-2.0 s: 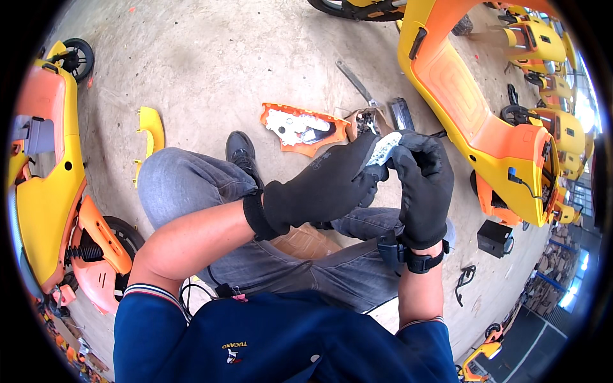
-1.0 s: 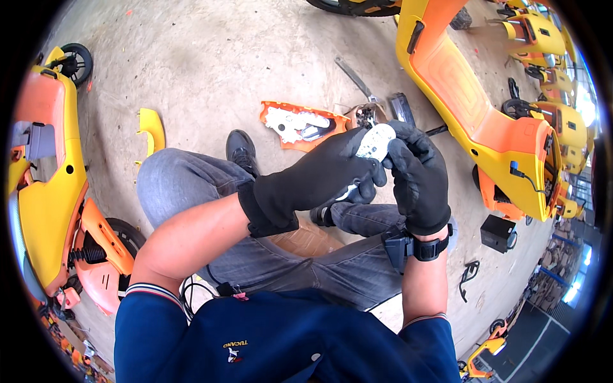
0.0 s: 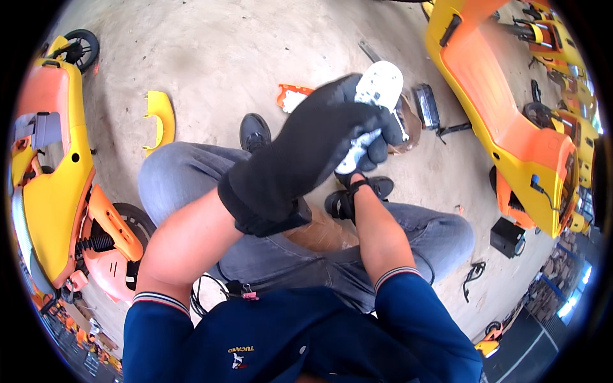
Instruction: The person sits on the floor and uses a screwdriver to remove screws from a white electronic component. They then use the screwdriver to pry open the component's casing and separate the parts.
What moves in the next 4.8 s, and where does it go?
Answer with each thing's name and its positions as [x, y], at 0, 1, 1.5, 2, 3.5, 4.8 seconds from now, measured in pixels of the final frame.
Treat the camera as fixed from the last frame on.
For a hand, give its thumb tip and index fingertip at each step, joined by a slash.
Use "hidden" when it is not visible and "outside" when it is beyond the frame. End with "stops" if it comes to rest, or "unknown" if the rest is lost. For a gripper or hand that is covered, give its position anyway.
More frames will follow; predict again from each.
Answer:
white oval circuit board: [370, 110] [373, 116] [376, 112] [378, 113] [380, 117] [390, 117]
yellow and black screwdriver: hidden [477, 159] [477, 175] [471, 174] [465, 181] [458, 191]
left hand: [380, 110]/[395, 104] [377, 131]/[389, 106] [380, 135]/[386, 99] [379, 133]/[390, 99] [386, 140]/[390, 107] [385, 136]/[391, 101]
right hand: [332, 170]/[337, 164] [489, 187]/[495, 160] [498, 238]/[514, 209] [494, 235]/[510, 205] [480, 227]/[499, 212] [458, 232]/[476, 210]

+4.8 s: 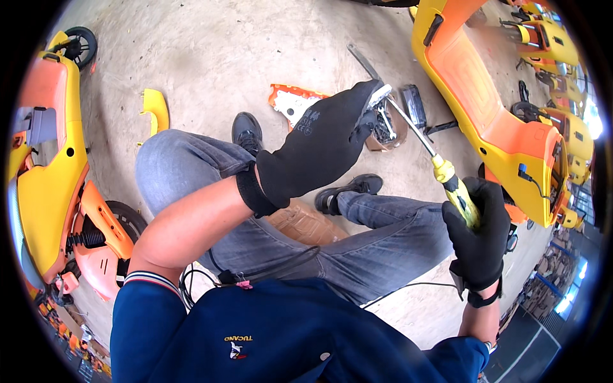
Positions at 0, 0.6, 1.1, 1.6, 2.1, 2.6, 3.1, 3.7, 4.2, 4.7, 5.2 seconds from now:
white oval circuit board: [374, 101] [375, 101] [376, 100] [375, 94] [378, 97] [377, 99] [366, 97] [373, 147] [395, 129] [379, 90] [291, 44]
yellow and black screwdriver: [443, 170] [440, 173] [440, 171] [436, 169] [435, 178] [438, 172] [465, 168] [436, 122] [456, 130] [440, 96] [339, 136]
left hand: [370, 119]/[375, 87] [369, 120]/[375, 88] [371, 120]/[377, 87] [372, 115]/[380, 82] [373, 121]/[382, 87] [370, 122]/[380, 86] [373, 116]/[378, 93] [375, 148]/[390, 113] [373, 108]/[386, 115] [371, 103]/[371, 100] [293, 11]/[310, 11]
right hand: [447, 211]/[463, 188] [448, 203]/[449, 194] [447, 197]/[451, 184] [434, 202]/[452, 180] [443, 203]/[436, 192] [441, 199]/[448, 182] [461, 194]/[449, 174] [412, 136]/[404, 128] [435, 134]/[427, 129] [432, 103]/[418, 98] [330, 137]/[332, 135]

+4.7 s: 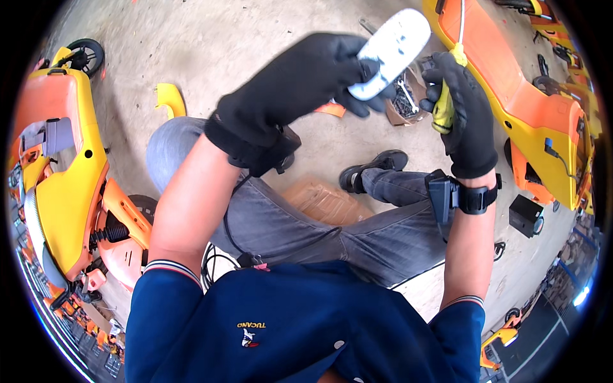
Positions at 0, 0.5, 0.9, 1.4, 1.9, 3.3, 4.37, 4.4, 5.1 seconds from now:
white oval circuit board: [390, 54] [289, 14] [265, 3] outside outside outside outside stops
yellow and black screwdriver: [457, 59] [359, 112] [333, 136] [337, 127] [342, 122] [338, 121] [345, 120] [344, 124] [361, 125]
dark oval plastic cover: hidden [342, 87] [342, 87] [342, 87] [341, 84] [346, 85] [349, 84] [350, 86] [358, 91]
left hand: [381, 65]/[383, 66] outside outside outside outside outside outside stops
right hand: [449, 66]/[435, 63] [349, 113]/[352, 111] [323, 138]/[329, 136] [326, 118]/[327, 111] [335, 106]/[335, 99] [341, 107]/[338, 106] [340, 104]/[340, 101] [340, 106]/[341, 103] [353, 113]/[354, 110]

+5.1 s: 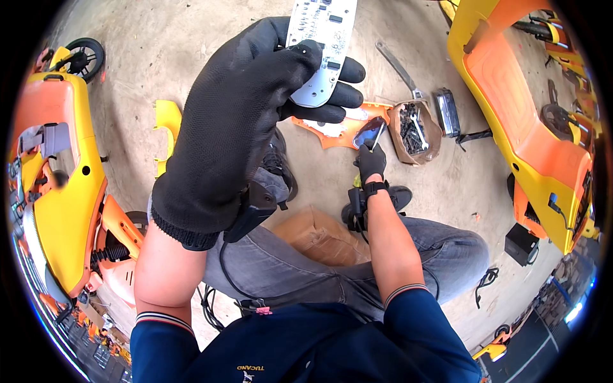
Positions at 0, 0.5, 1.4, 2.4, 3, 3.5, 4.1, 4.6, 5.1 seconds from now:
white oval circuit board: [322, 43] [324, 30] [306, 46] [289, 94] [300, 79] [363, 83] [398, 129] [399, 130] [386, 94]
yellow and black screwdriver: [368, 158] [362, 154] [380, 146] [380, 161] [380, 159] [491, 144] [506, 198] [478, 238] [427, 154]
dark oval plastic cover: [370, 132] [367, 131] [375, 133] [359, 150] [355, 148] [459, 115] [468, 166] [456, 185] [408, 131]
left hand: [301, 44]/[328, 37] [304, 42]/[325, 32] [281, 53]/[314, 22] [305, 203]/[310, 52] [317, 114]/[321, 19] [363, 99]/[372, 74] [398, 139]/[412, 113] [401, 128]/[416, 115] [376, 99]/[396, 84]
right hand: [361, 146]/[361, 142] [352, 140]/[354, 140] [370, 145]/[374, 145] [370, 160]/[375, 150] [368, 157]/[369, 152] [475, 126]/[467, 115] [485, 170]/[497, 150] [469, 197]/[486, 192] [419, 130]/[416, 134]

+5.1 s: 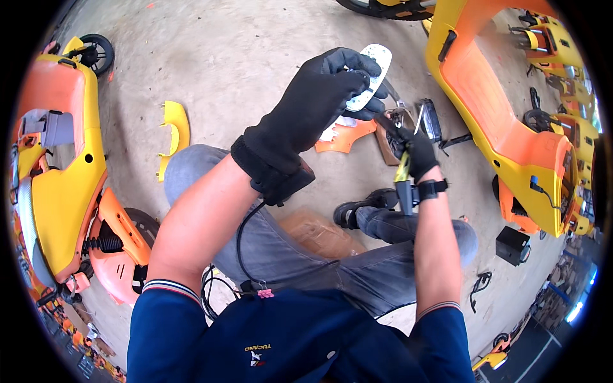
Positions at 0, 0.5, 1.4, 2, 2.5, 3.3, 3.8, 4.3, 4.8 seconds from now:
white oval circuit board: [370, 77] [361, 72] [394, 113] [400, 118] [400, 123] [397, 129] [395, 111] [406, 129] [404, 126]
yellow and black screwdriver: [410, 148] [361, 160] [429, 136] [446, 140] [433, 143] [426, 149] [441, 157] [440, 161] [436, 162]
dark oval plastic cover: [392, 128] [344, 134] stops
left hand: [363, 79]/[377, 71] [358, 79]/[369, 73] [394, 105]/[404, 110] [403, 107]/[400, 121] [399, 103]/[398, 128] [410, 104]/[402, 135] [392, 114]/[406, 114] [405, 141]/[414, 137] [409, 140]/[413, 137]
right hand: [402, 128]/[400, 132] [357, 145]/[354, 149] [407, 125]/[414, 115] [415, 131]/[412, 110] [409, 129]/[414, 117] [408, 135]/[417, 127] [417, 142]/[415, 133] [416, 147]/[418, 132] [410, 149]/[417, 136]

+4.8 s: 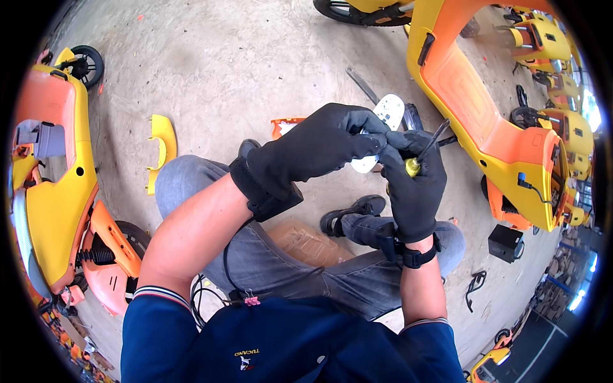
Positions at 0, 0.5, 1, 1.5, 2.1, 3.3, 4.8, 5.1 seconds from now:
white oval circuit board: [378, 132] [370, 124] [349, 103] [328, 78] [287, 45] [202, 61] [360, 97] [388, 131]
yellow and black screwdriver: [413, 166] [405, 172] [424, 173] [422, 168] [441, 96] [367, 70] [465, 149] [454, 197]
left hand: [383, 146]/[387, 143] [372, 132]/[378, 134] [351, 107]/[357, 107] [323, 80]/[339, 60] [270, 33]/[292, 20] [197, 53]/[193, 57] [362, 112]/[358, 89] [387, 135]/[392, 120]
right hand: [385, 154]/[392, 142] [381, 158]/[380, 144] [433, 138]/[418, 126] [428, 149]/[425, 135] [417, 83]/[416, 89] [358, 71]/[361, 68] [438, 140]/[432, 130] [431, 187]/[425, 171]

